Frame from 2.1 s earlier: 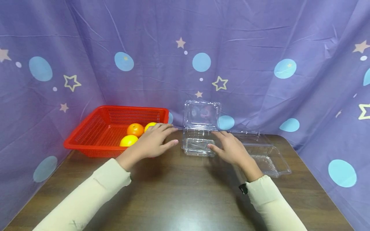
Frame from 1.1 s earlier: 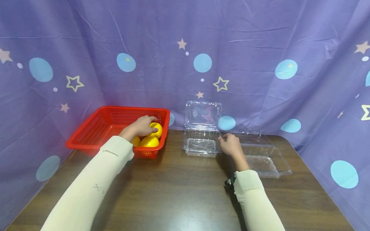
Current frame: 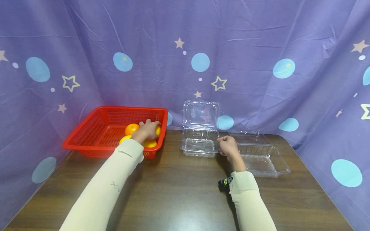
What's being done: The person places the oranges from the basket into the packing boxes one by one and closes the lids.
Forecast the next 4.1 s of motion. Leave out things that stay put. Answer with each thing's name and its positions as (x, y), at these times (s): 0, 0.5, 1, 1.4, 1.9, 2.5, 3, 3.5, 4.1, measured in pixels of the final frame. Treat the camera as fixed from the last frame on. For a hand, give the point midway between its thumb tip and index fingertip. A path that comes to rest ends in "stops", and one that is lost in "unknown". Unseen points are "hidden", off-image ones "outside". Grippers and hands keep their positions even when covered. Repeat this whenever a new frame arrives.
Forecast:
yellow orange: (154, 131) (153, 128) (153, 116) (160, 112) (179, 116) (196, 128) (199, 136) (199, 139) (200, 140)
left hand: (155, 131) (154, 127) (154, 117) (161, 113) (180, 117) (197, 131) (200, 139) (200, 141) (198, 138)

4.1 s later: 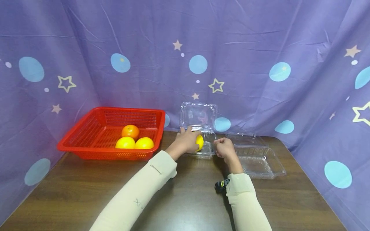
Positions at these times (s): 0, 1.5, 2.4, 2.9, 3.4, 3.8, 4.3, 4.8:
dark orange: (130, 132) (130, 132) (134, 132) (135, 129) (137, 121) (145, 115) (169, 117) (192, 124)
left hand: (196, 139) (135, 125) (134, 132) (135, 130) (137, 121) (146, 116) (170, 118) (193, 125)

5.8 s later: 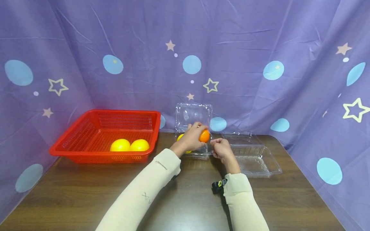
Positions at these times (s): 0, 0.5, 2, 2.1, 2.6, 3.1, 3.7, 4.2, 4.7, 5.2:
left hand: (203, 136) (202, 140) (187, 120) (184, 117) (172, 116) (174, 117) (174, 111) (173, 117) (173, 122) (174, 132)
right hand: (207, 142) (208, 143) (208, 143) (208, 143) (208, 143) (208, 143) (208, 143) (214, 129) (207, 124) (206, 136)

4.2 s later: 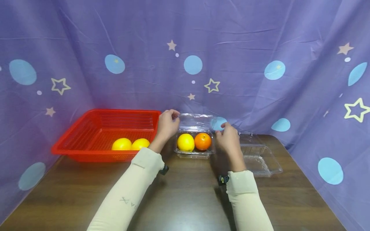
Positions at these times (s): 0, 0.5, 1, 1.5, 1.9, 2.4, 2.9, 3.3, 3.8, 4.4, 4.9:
left hand: (174, 116) (174, 121) (175, 131) (173, 142) (173, 148) (174, 151) (174, 149) (174, 149) (174, 149) (177, 148) (182, 146)
right hand: (215, 128) (208, 123) (208, 136) (207, 144) (208, 151) (206, 153) (205, 151) (205, 151) (206, 151) (203, 149) (201, 147)

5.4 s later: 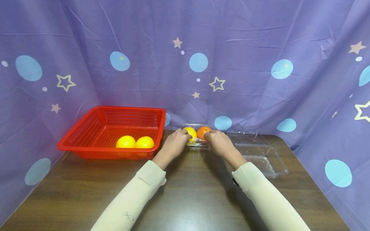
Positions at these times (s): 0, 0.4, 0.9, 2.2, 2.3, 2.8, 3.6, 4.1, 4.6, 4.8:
right hand: (204, 141) (203, 138) (203, 137) (251, 133) (254, 135) (265, 140) (259, 144) stops

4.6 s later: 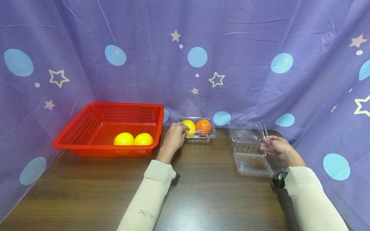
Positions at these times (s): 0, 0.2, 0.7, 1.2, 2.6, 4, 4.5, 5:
yellow orange: (143, 140) (143, 140) (143, 140) (143, 140) (143, 140) (146, 139) (146, 138) (146, 128)
clear plastic clamshell box: (251, 148) (252, 146) (253, 142) (252, 138) (210, 138) (199, 143) stops
left hand: (184, 131) (184, 131) (184, 131) (184, 131) (172, 122) (143, 140) (147, 140) (147, 130)
right hand: (258, 140) (259, 139) (260, 133) (260, 133) (221, 129) (211, 133) stops

